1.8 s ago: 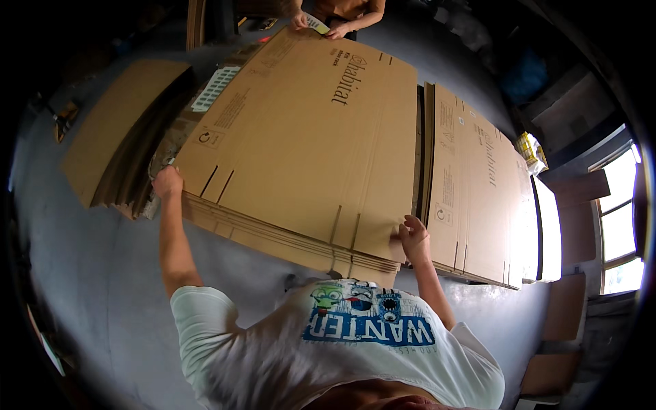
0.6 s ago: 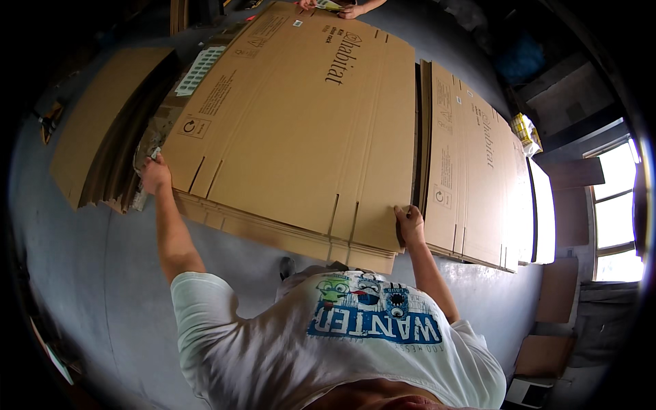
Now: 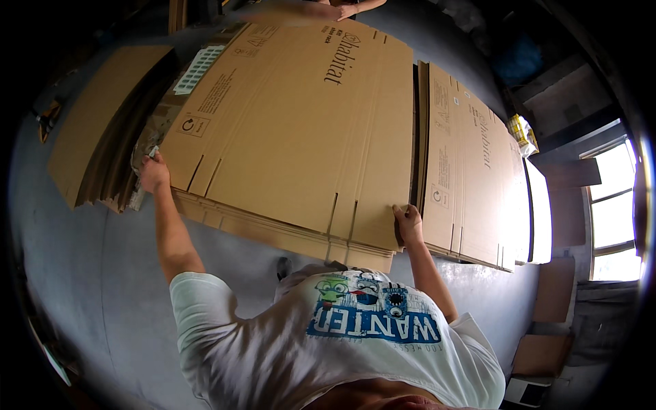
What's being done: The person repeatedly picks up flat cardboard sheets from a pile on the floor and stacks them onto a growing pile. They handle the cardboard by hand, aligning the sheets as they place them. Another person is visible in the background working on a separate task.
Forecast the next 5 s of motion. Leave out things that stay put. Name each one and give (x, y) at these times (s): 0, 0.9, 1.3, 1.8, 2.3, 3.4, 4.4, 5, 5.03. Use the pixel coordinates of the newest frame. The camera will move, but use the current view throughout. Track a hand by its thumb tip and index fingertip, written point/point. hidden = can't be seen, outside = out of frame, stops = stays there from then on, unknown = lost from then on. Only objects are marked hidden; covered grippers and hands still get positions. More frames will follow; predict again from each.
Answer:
flat printed cardboard sheet: (295, 121) (322, 117) (429, 169) (489, 187) (490, 188) (472, 168) stops
flat printed cardboard sheet: hidden hidden (339, 118) (339, 118) (339, 118) (293, 122) (297, 117) (292, 122) (292, 121)
left hand: (158, 151)/(150, 160) (165, 149)/(152, 153) (259, 165)/(255, 160) (424, 196)/(415, 185) (422, 219)/(417, 208) (168, 153)/(154, 155) stops
right hand: (395, 207)/(400, 208) (404, 205)/(405, 204) (507, 226)/(509, 225) (457, 245)/(467, 237) (453, 252)/(463, 240) (391, 213)/(397, 214) (402, 197)/(402, 205) (393, 195)/(402, 202) (394, 195)/(403, 203)

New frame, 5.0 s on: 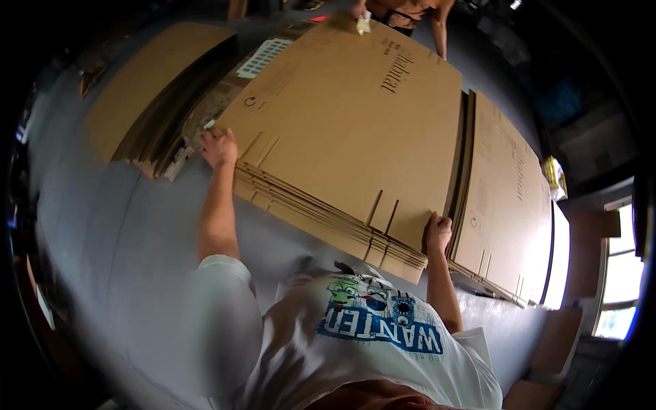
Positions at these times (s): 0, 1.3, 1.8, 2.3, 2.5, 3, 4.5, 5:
flat printed cardboard sheet: (354, 125) (356, 116) (360, 117) (356, 115) (361, 117) (356, 118) (366, 120) (466, 184)
left hand: (230, 130)/(213, 128) (246, 154)/(213, 130) (252, 152)/(232, 129) (245, 153)/(226, 131) (250, 151)/(228, 131) (246, 153)/(213, 131) (230, 115)/(219, 117) (335, 142)/(331, 144)
right hand: (434, 212)/(440, 221) (433, 212)/(439, 221) (430, 213)/(443, 222) (428, 210)/(439, 220) (429, 212)/(441, 222) (428, 212)/(439, 222) (431, 214)/(436, 223) (539, 252)/(540, 254)

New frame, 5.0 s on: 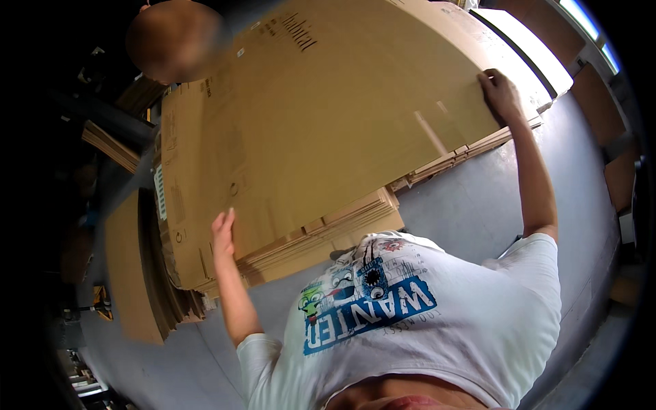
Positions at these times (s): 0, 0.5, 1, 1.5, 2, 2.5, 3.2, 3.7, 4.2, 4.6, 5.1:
flat printed cardboard sheet: (333, 118) (440, 76) (419, 71) (395, 69) (395, 69) (395, 69) (395, 69) hidden hidden hidden hidden
flat printed cardboard sheet: (184, 184) (184, 184) (184, 184) (239, 192) (226, 186) (229, 172) (247, 160) (380, 83) (433, 79) (417, 69) (397, 70)
left hand: (230, 209)/(233, 211) (390, 135)/(386, 142) (321, 170)/(318, 174) (200, 265)/(182, 277) (179, 266)/(174, 275) (179, 269)/(177, 272) (177, 268)/(174, 274) (287, 181)/(285, 182) (387, 147)/(379, 151) (245, 209)/(242, 209) (188, 271)/(178, 282)
right hand: (480, 75)/(486, 73) (470, 128)/(473, 116) (468, 124)/(471, 117) (371, 177)/(373, 173) (374, 165)/(381, 172) (366, 167)/(373, 169) (364, 148)/(363, 145) (514, 84)/(519, 77) (456, 134)/(459, 120) (456, 126)/(458, 118) (369, 175)/(370, 167)

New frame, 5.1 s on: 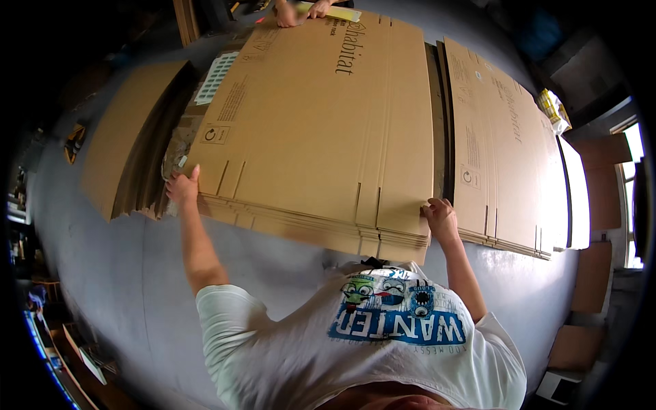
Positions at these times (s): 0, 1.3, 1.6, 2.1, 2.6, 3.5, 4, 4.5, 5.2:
flat printed cardboard sheet: (320, 121) (322, 119) (317, 148) (335, 122) (480, 151) (496, 164) stops
left hand: (193, 168)/(174, 172) (189, 165)/(183, 166) (186, 164)/(181, 167) (192, 146)/(185, 154) (429, 162)/(423, 160) (457, 196)/(449, 197) (452, 194)/(445, 196) (446, 196)/(422, 197) (452, 201)/(446, 206)
right hand: (427, 208)/(430, 202) (425, 197)/(424, 205) (428, 192)/(426, 196) (467, 175)/(464, 175) (537, 217)/(546, 211) (500, 228)/(507, 220) unknown

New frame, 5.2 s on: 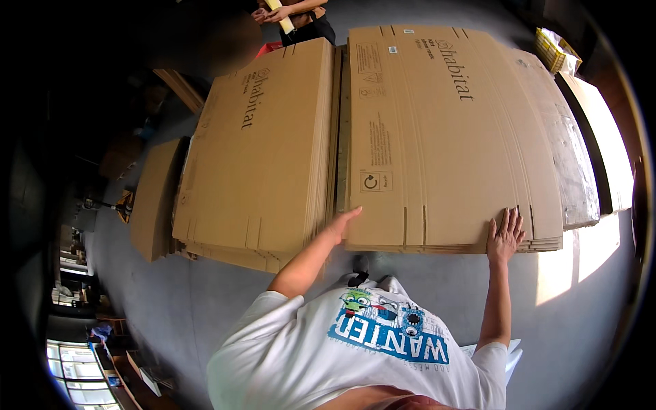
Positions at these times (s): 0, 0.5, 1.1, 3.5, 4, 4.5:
flat printed cardboard sheet: (451, 138) (451, 132) (500, 192) hidden hidden hidden
stack of flat cardboard sheets: (451, 141) (447, 130) (496, 196) (565, 172) (572, 145) (588, 147)
left hand: (361, 208)/(368, 213) (358, 217)/(369, 220) (348, 212)/(370, 194) (495, 73)/(495, 63) (512, 155)/(522, 156) (521, 173)/(534, 177)

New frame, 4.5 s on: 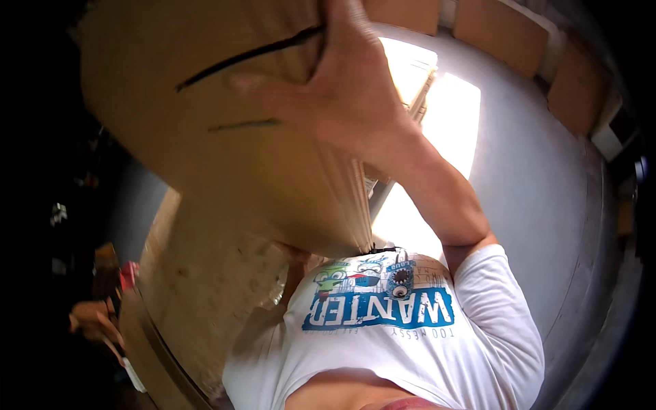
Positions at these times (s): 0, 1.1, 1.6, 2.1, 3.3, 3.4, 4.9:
stack of flat cardboard sheets: (241, 123) (263, 90) (309, 240) (317, 179) (279, 228) stops
left hand: (279, 236)/(301, 210) (222, 270)/(239, 250) (247, 292)/(266, 284) (246, 259)/(259, 272) outside outside outside
right hand: (263, 97)/(307, 5) (417, 105)/(442, 53) (428, 223)/(434, 214) (435, 166)/(430, 168) (335, 313)/(345, 311) (340, 304)/(353, 302) (327, 288)/(332, 285)

